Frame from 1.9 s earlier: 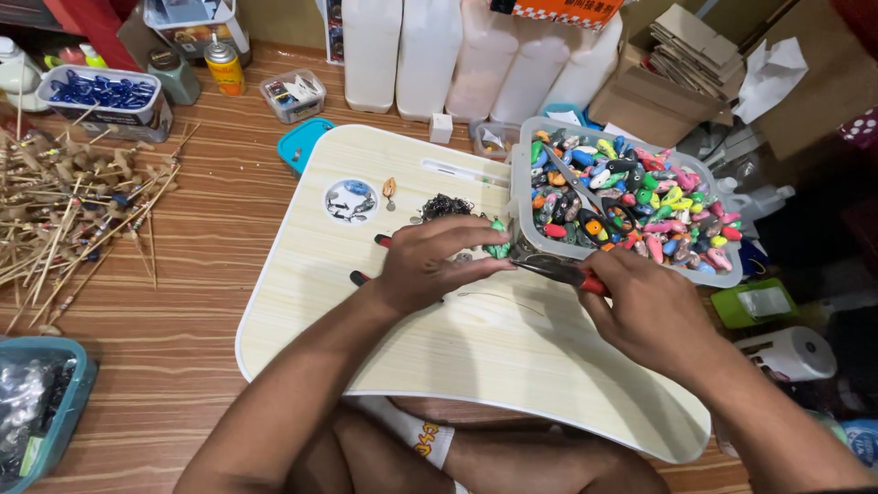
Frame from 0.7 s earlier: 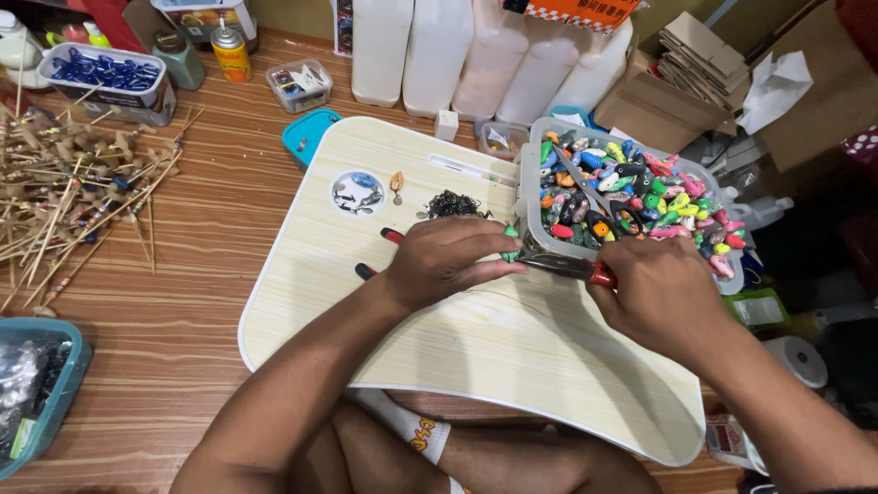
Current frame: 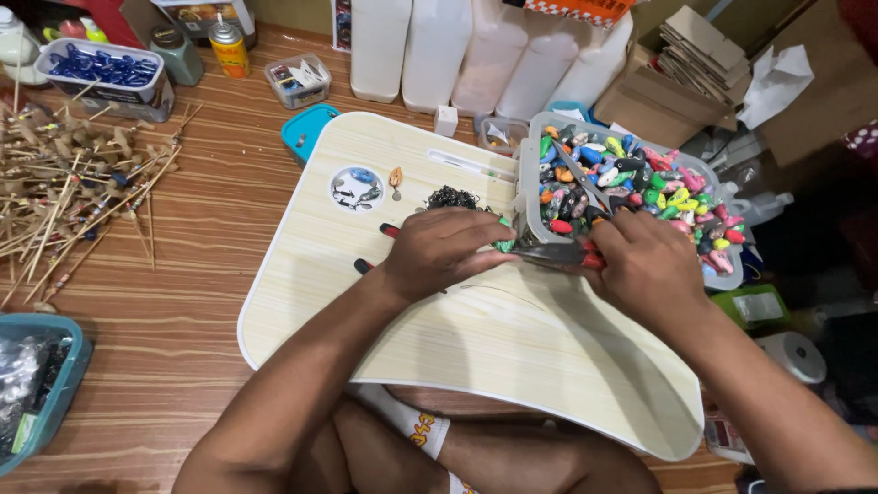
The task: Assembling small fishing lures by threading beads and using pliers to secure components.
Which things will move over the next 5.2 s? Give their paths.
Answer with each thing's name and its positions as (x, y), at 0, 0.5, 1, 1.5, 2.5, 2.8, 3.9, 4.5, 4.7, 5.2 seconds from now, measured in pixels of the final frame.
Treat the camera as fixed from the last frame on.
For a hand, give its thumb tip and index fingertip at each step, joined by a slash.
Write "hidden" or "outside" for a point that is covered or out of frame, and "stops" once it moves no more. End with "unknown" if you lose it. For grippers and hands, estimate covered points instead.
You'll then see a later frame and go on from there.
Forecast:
green frog lure: (503, 237) (508, 237) (479, 199) (509, 214) (519, 244) (521, 249) stops
red-handled needle-nose pliers: (571, 255) (572, 262) (539, 277) (527, 278) hidden hidden hidden hidden hidden hidden
left hand: (510, 252)/(512, 235) (514, 256)/(514, 238) (489, 214)/(488, 186) (490, 215)/(505, 199) (518, 259)/(528, 235) (520, 261)/(534, 234) (519, 268)/(528, 242) (522, 271)/(533, 242) (518, 258)/(530, 228) (518, 259)/(523, 234)
right hand: (589, 249)/(601, 240) (586, 276)/(593, 265) (548, 307)/(548, 273) (527, 302)/(535, 268) (532, 256)/(537, 242) (536, 262)/(540, 246) (535, 271)/(539, 252) (532, 272)/(544, 254) (526, 275)/(545, 256) (523, 277)/(543, 264)

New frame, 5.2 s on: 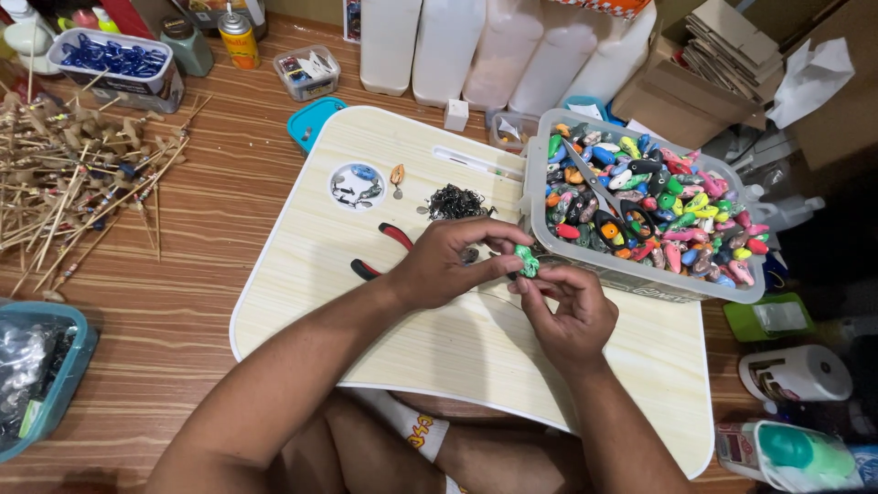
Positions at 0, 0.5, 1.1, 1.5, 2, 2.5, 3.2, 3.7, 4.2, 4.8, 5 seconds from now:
green frog lure: (525, 261) (520, 260) (503, 234) (502, 235) (511, 258) (514, 259) (504, 234) (505, 240) (510, 259) (511, 269) (509, 270)
red-handled needle-nose pliers: hidden hidden (512, 275) (512, 275) (512, 275) (512, 275) (512, 275) (543, 294) (601, 307) (587, 301) (588, 303)
left hand: (519, 267)/(525, 241) (509, 250)/(522, 235) (475, 198)/(500, 210) (477, 203)/(497, 211) (510, 258)/(508, 239) (508, 248)/(511, 233) (499, 232)/(499, 209) (504, 270)/(508, 216) (510, 291)/(523, 260) (512, 299)/(518, 273) (509, 299)/(518, 270)
right hand: (525, 284)/(547, 272) (514, 281)/(537, 275) (511, 280)/(537, 273) (508, 280)/(533, 273) (515, 274)/(530, 268) (517, 270)/(528, 256) (517, 274)/(522, 256) (555, 316)/(570, 310) (607, 326)/(607, 320) (613, 320)/(599, 294) (617, 322)/(602, 299)

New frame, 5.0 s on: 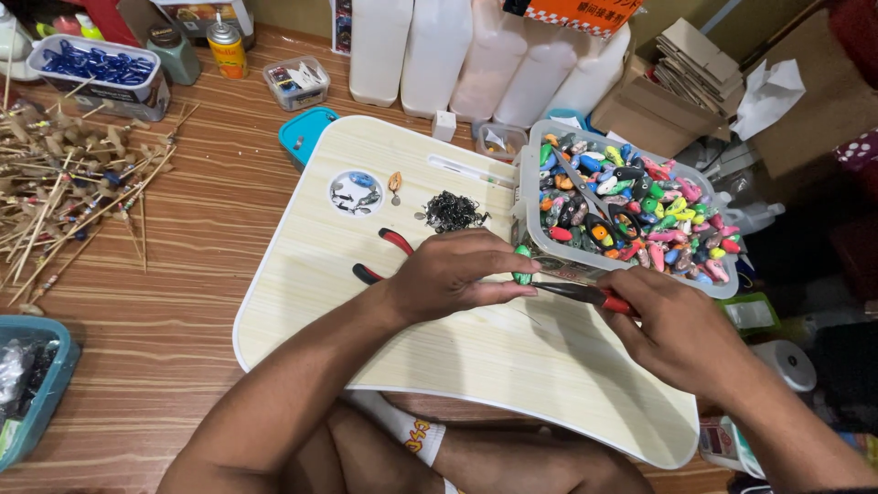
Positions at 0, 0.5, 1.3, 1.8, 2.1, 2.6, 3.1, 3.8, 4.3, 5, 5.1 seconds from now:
green frog lure: (521, 266) (521, 268) (515, 264) (510, 263) (523, 265) (532, 288) (532, 267) (504, 223) (513, 239) (518, 256) (514, 255)
red-handled needle-nose pliers: (594, 296) (590, 296) (584, 288) (576, 286) (575, 299) (560, 298) (564, 290) (526, 292) stops
left hand: (521, 294)/(531, 266) (521, 292)/(529, 267) (518, 280)/(520, 265) (513, 279)/(515, 264) (520, 290)/(530, 268) (525, 316)/(543, 296) (525, 292)/(543, 270) (507, 236)/(516, 209) (519, 257)/(526, 223) (513, 267)/(525, 245) (516, 274)/(532, 234)
right hand: (618, 316)/(603, 295) (613, 313)/(603, 290) (599, 301)/(607, 280) (592, 293)/(594, 279) (564, 310)/(560, 302) (528, 311)/(554, 313) (539, 298)/(548, 296) (522, 304)/(532, 280) (530, 305)/(537, 280) (514, 268)/(524, 251) (520, 267)/(528, 251)

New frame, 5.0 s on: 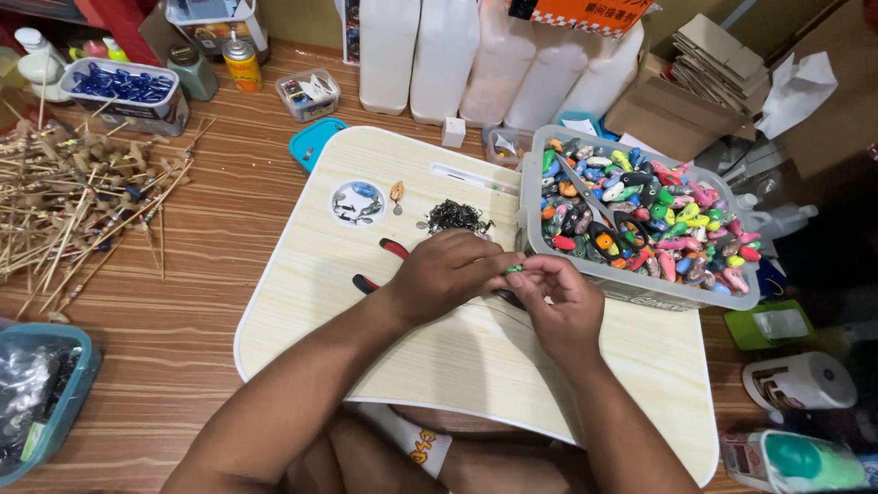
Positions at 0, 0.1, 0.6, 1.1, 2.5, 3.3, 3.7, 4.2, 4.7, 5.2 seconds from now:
green frog lure: (514, 269) (510, 267) (515, 272) (515, 272) (515, 273) (496, 250) (493, 248) (514, 261) (519, 269) (427, 181)
left hand: (507, 280)/(519, 259) (509, 288)/(524, 248) (509, 285)/(522, 259) (511, 287)/(524, 260) (511, 274)/(516, 255) (469, 217)/(500, 227) (465, 214)/(495, 220) (504, 269)/(511, 243) (508, 273)/(512, 256) (420, 181)/(431, 161)
right hand: (512, 280)/(523, 263) (518, 279)/(526, 263) (530, 285)/(538, 264) (530, 288)/(538, 268) (512, 293)/(535, 283) (501, 286)/(530, 273) (501, 284)/(529, 272) (513, 278)/(533, 258) (518, 281)/(533, 271) (518, 276)/(530, 263)

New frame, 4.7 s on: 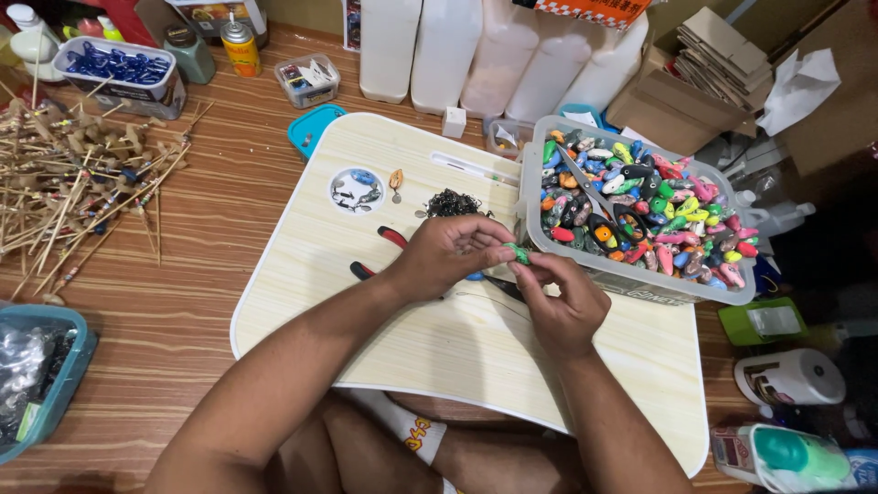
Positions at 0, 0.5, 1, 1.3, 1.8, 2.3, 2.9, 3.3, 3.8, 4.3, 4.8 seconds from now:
green frog lure: (519, 254) (428, 163) (393, 172) (401, 167) stops
red-handled needle-nose pliers: (513, 291) (513, 291) (513, 291) (513, 291) (513, 291) (518, 288) (533, 288) (537, 286) (543, 299) (570, 287) (549, 273)
small black fishing hook: hidden hidden hidden hidden hidden hidden hidden hidden (481, 208) (493, 238) (488, 250)
thin wire strand: (483, 297) (483, 297) (483, 297) (483, 297) (483, 297) (483, 297) hidden hidden hidden (497, 284) (490, 288)
left hand: (508, 257)/(512, 241) (421, 164)/(432, 144) (385, 170)/(402, 156) (406, 191)/(404, 159) (413, 193)/(421, 171) (466, 256)/(477, 246) (463, 223)/(462, 212) (481, 231)/(475, 224) (477, 206)/(479, 206) (484, 232)/(499, 223) (485, 235)/(491, 214)
right hand: (517, 267)/(533, 257) (517, 262)/(530, 249) (513, 262)/(519, 248) (515, 262)/(521, 247) (508, 267)/(509, 253) (514, 301)/(512, 287) (532, 303)/(532, 284) (543, 314)/(551, 297) (540, 320)/(560, 311) (566, 284)/(556, 289) (580, 294)/(574, 275)

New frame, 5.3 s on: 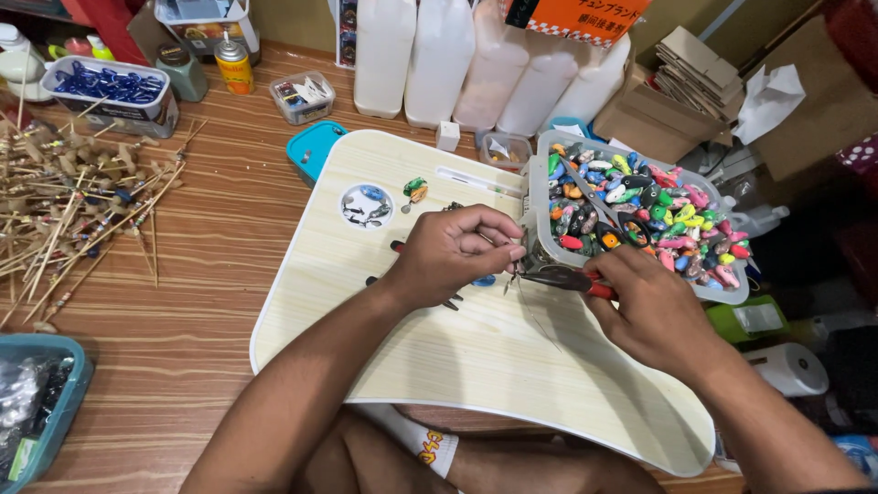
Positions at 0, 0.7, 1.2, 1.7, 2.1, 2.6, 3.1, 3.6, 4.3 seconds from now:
red-handled needle-nose pliers: (579, 281) (581, 275) (579, 267) (592, 260) (567, 251) (582, 222) (597, 274) (585, 297) (581, 300)
small black fishing hook: (514, 270) (519, 265) (515, 265) (499, 230) (517, 247) (531, 254) (532, 262) (536, 270) (533, 275)
left hand: (513, 256)/(517, 234) (516, 250)/(519, 249) (512, 247)/(507, 250) (495, 212)/(492, 224) (512, 228)/(508, 235) (519, 237)/(521, 250) (523, 275)/(547, 250) (532, 284)/(552, 261) (526, 291)/(555, 270)
right hand: (599, 303)/(591, 281) (601, 290)/(604, 276) (596, 260)/(606, 251) (607, 274)/(610, 251) (522, 250)/(525, 242) (542, 237)/(537, 250) (588, 297)/(580, 291) (592, 320)/(572, 297) (584, 319)/(581, 313)

